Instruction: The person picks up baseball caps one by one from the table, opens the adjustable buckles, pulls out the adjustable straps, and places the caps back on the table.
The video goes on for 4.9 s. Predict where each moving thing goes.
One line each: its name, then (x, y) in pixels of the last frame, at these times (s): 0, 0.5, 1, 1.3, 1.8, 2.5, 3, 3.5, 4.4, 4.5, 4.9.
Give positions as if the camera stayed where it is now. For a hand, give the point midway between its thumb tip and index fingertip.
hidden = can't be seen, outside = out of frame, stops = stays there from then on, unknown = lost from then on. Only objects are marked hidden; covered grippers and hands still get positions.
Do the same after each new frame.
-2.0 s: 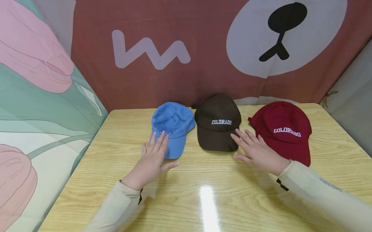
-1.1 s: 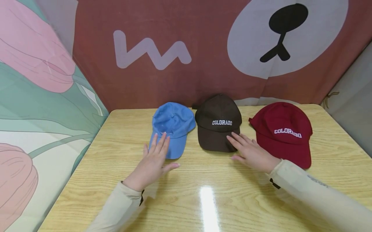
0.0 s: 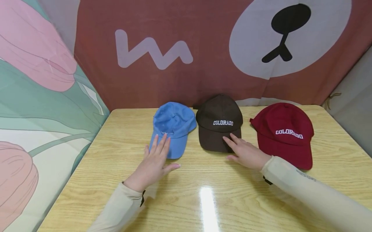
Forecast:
brown baseball cap: (220, 122) (220, 122) (219, 123) (220, 120) (223, 113) (232, 113) (233, 114) (230, 116) (222, 118) (220, 119) (214, 123)
right hand: (227, 149) (226, 148) (227, 146) (232, 143) (249, 134) (264, 129) (268, 132) (267, 134) (261, 140) (260, 141) (255, 142)

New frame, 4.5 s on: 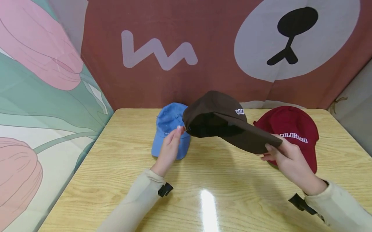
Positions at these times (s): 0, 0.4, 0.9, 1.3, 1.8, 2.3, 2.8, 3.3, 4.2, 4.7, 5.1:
brown baseball cap: (224, 121) (219, 124) (214, 126) (213, 130) (209, 132) (201, 139) (207, 138) (214, 133) (232, 130) (232, 132) (231, 133)
left hand: (183, 128) (183, 127) (172, 119) (173, 110) (181, 98) (185, 98) (193, 106) (199, 119) (210, 131) (211, 132) (212, 128)
right hand: (264, 143) (259, 144) (257, 149) (249, 154) (242, 160) (244, 140) (217, 129) (227, 118) (237, 122) stops

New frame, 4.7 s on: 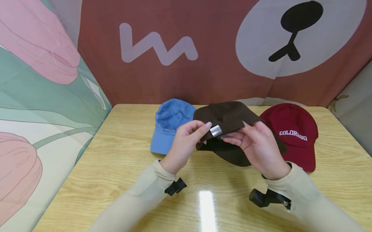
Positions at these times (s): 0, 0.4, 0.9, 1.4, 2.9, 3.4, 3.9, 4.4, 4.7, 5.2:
brown baseball cap: (232, 130) (231, 131) (233, 121) (227, 121) (221, 141) (218, 146) (218, 145) (225, 143) (227, 148) (229, 149)
left hand: (212, 129) (212, 126) (217, 125) (216, 127) (212, 126) (208, 118) (212, 120) (218, 124) (221, 124) (219, 120)
right hand: (236, 120) (235, 120) (231, 120) (227, 125) (226, 121) (224, 125) (225, 121) (231, 121) (236, 116) (232, 117)

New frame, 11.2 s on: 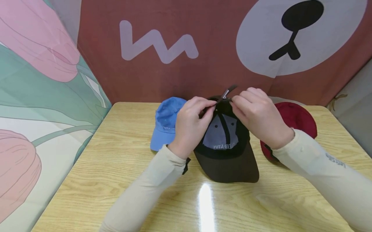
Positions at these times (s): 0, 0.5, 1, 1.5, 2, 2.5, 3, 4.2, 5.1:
brown baseball cap: (225, 140) (225, 134) stops

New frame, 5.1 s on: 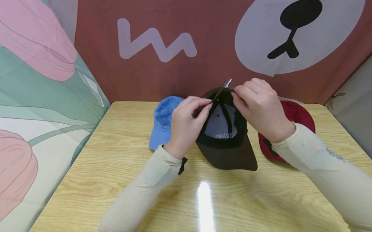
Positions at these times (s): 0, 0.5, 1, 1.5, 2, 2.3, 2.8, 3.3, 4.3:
brown baseball cap: (224, 130) (225, 128) (225, 126) (221, 126) (221, 126) (221, 127) (219, 119) (213, 117) (210, 111)
left hand: (213, 104) (211, 105) (205, 111) (200, 113) (193, 108) (190, 106) (186, 105) (183, 96) (174, 95)
right hand: (235, 95) (237, 92) (240, 89) (242, 89) (244, 88) (243, 92) (238, 103) (230, 119) (246, 135)

